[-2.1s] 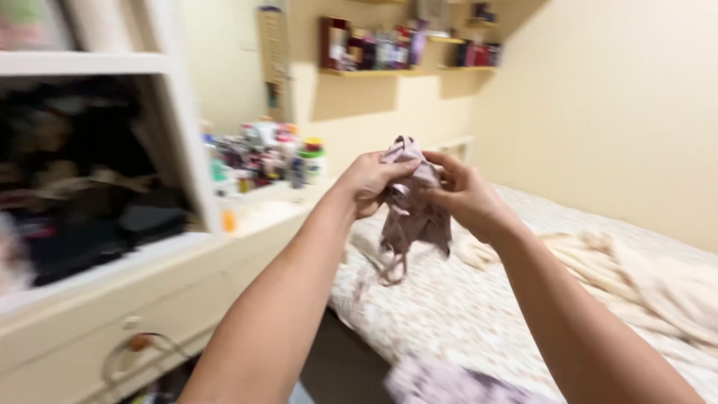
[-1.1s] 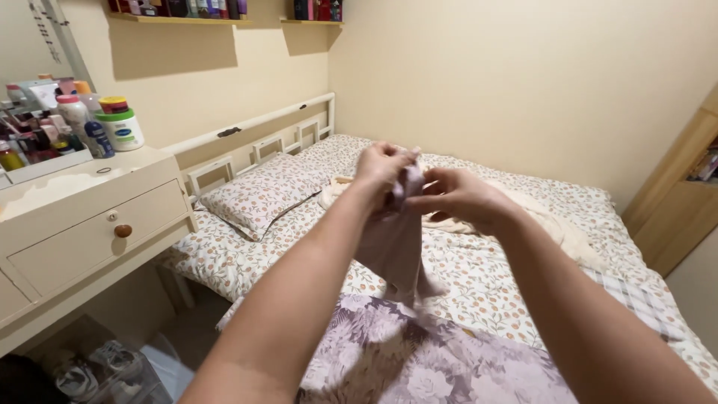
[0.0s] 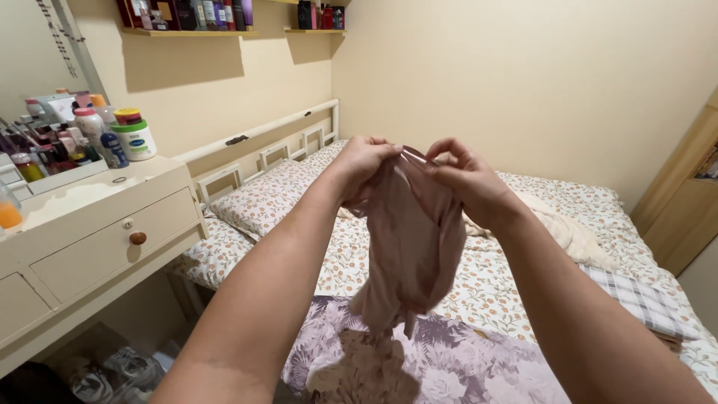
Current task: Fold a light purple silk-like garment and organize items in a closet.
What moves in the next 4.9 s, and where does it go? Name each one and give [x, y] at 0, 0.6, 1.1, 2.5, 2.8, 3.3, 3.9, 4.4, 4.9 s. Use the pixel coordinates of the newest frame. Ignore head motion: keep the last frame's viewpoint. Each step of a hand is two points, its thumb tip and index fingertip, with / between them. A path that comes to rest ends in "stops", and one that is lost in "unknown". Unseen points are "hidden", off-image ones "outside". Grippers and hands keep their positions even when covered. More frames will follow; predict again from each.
light purple satin camisole: [413, 238] [413, 230] [391, 216] [380, 230] [380, 244] [370, 245] [281, 245] [217, 248] [369, 333]
left hand: [400, 146]/[401, 156] [342, 176]/[339, 175] [280, 158]/[281, 153] [252, 147]/[259, 152] [252, 178]/[250, 176] [239, 197]/[236, 193] [140, 172]/[132, 161] [123, 117]/[119, 109] [367, 196]/[369, 195]
right hand: [431, 169]/[429, 159] [499, 178]/[498, 178] [519, 181]/[524, 186] [532, 175]/[513, 178] [514, 183]/[509, 186] [502, 191]/[499, 192] [417, 181]/[412, 179] [342, 267]/[334, 260] outside/[481, 389]

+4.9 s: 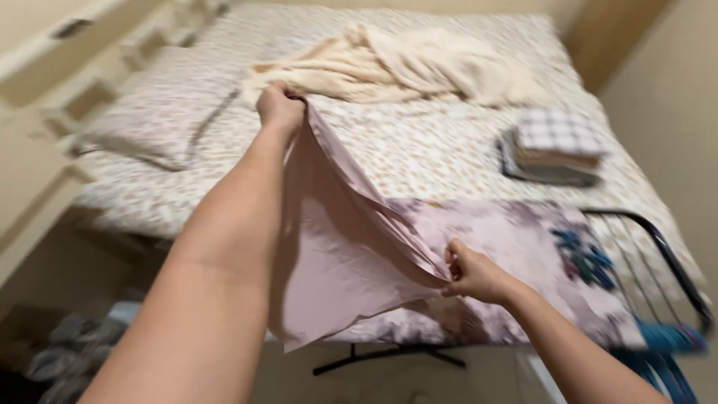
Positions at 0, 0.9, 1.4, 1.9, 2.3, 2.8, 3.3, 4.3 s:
light purple satin camisole: [337, 247] [436, 276] [435, 293] [437, 293] [437, 292] [443, 292] [426, 306] [422, 231]
left hand: [297, 100]/[299, 98] [442, 303]/[430, 258] [443, 333]/[425, 284] [451, 336]/[426, 275] [455, 336]/[427, 275] [408, 292]/[389, 258] [466, 282]/[452, 277] [354, 216]/[342, 224]
right hand: [442, 291]/[450, 265] [482, 314]/[475, 291] [437, 275]/[435, 250] [441, 249]/[437, 232] [463, 232]/[471, 214] [519, 258]/[533, 241] [504, 287]/[505, 281] [506, 199]/[489, 198]

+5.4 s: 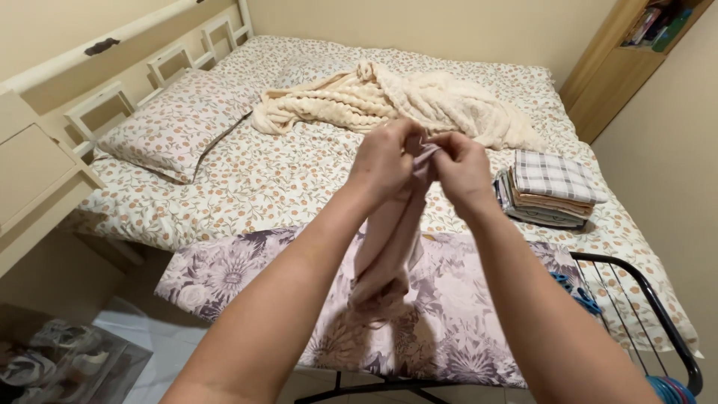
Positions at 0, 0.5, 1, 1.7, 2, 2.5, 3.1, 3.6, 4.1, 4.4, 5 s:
light purple satin camisole: [393, 233] [403, 226] [411, 196] [411, 201] [424, 194] [392, 179] [394, 162] [385, 181] [374, 156] [354, 168] [374, 149]
left hand: [409, 148]/[419, 137] [446, 213]/[423, 202] [418, 142]/[424, 150] [379, 157]/[379, 151] [330, 143]/[342, 147] [341, 99]/[369, 119] [396, 73]/[411, 90] [277, 102]/[292, 103] [350, 68]/[362, 77] [341, 106]/[340, 112] [293, 150]/[235, 146]
right hand: [433, 150]/[425, 145] [413, 151]/[419, 151] [445, 164]/[438, 164] [412, 166]/[404, 167] [498, 129]/[500, 129] [464, 135]/[459, 122] [375, 200]/[364, 208] [493, 146]/[489, 144] [401, 142]/[408, 121] [424, 157]/[425, 159] [504, 113]/[504, 126]

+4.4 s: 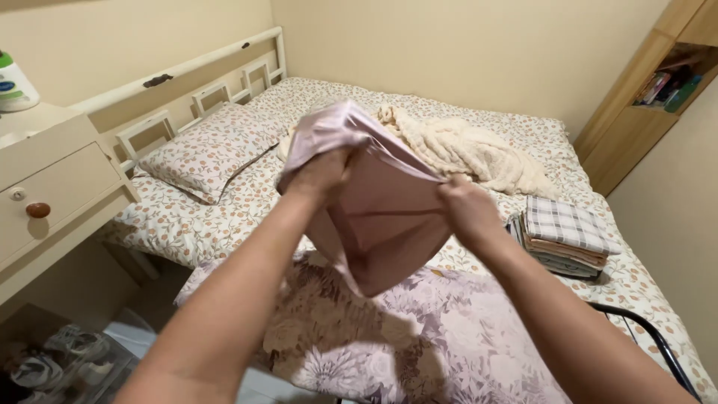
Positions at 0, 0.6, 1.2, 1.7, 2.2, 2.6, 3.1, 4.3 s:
light purple satin camisole: [376, 202] [396, 184] [399, 158] [400, 177] [374, 173] [323, 206] [201, 184] [350, 300]
left hand: [368, 145]/[366, 150] [319, 182]/[267, 176] [275, 85]/[276, 97] [260, 98]/[248, 104] [217, 105]/[216, 96] [131, 160]/[124, 152] outside outside/[388, 397]
right hand: [445, 195]/[446, 196] [527, 156]/[527, 168] [564, 121]/[561, 115] [564, 123]/[568, 120] [544, 99]/[541, 99] [491, 131]/[475, 113] [386, 94]/[380, 88] [446, 321]/[424, 310]

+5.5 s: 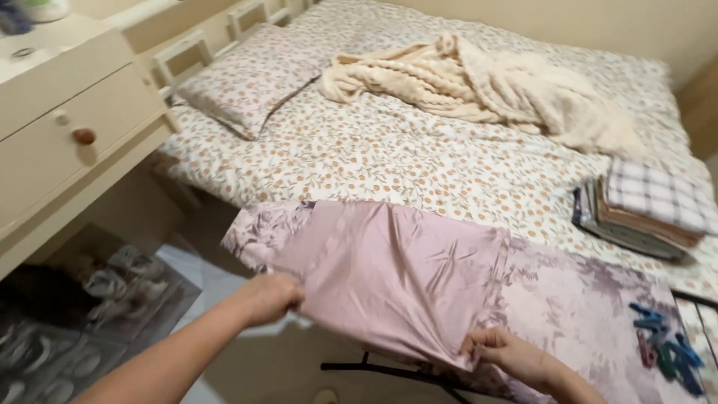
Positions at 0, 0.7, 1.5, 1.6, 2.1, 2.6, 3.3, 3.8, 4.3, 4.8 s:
light purple satin camisole: [393, 275] [392, 177] [374, 299] [376, 304] [396, 278] [392, 275] [390, 278] [380, 305] [376, 316] [370, 311]
left hand: [287, 300]/[291, 302] [287, 138]/[286, 139] [258, 352]/[270, 349] [262, 352]/[269, 349] [317, 268]/[316, 262] [318, 233]/[319, 228] [333, 194]/[339, 194] [307, 261]/[304, 254] [310, 281]/[324, 262] [225, 254]/[230, 247]
right hand: [472, 351]/[466, 357] [580, 213]/[562, 213] outside outside [480, 312]/[480, 310] [488, 273]/[496, 277] [479, 231]/[475, 228] [490, 307]/[494, 305] [444, 322]/[453, 306] [436, 323]/[445, 295]

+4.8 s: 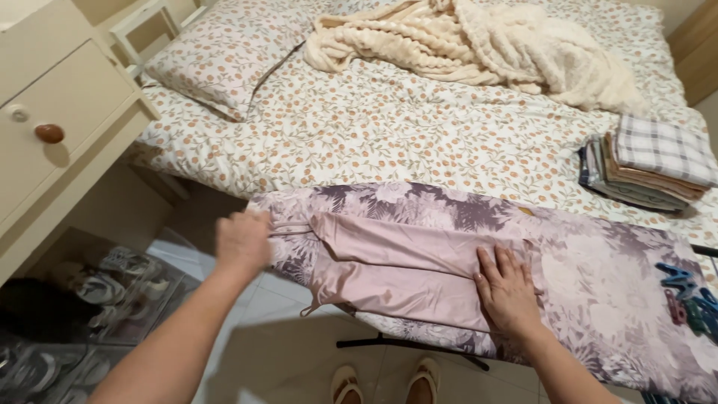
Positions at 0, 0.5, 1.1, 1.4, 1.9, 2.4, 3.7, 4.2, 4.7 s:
light purple satin camisole: [415, 273] [414, 271] [420, 274] [441, 280] [444, 279] [440, 278] [409, 258] [397, 262] [381, 257]
left hand: [260, 235]/[263, 228] [318, 304]/[315, 293] [293, 238]/[304, 230] [361, 273]/[362, 270] [402, 257]/[397, 225] [407, 271]/[407, 228] [507, 244]/[494, 225] [358, 258]/[356, 239] [338, 252]/[337, 224]
right hand: [477, 276]/[482, 248] [473, 270]/[478, 243] [529, 284]/[535, 263] [558, 263]/[563, 266] [548, 233]/[552, 243] [508, 267]/[519, 243] [403, 250]/[421, 221] [371, 306]/[374, 303] [418, 247]/[425, 223]

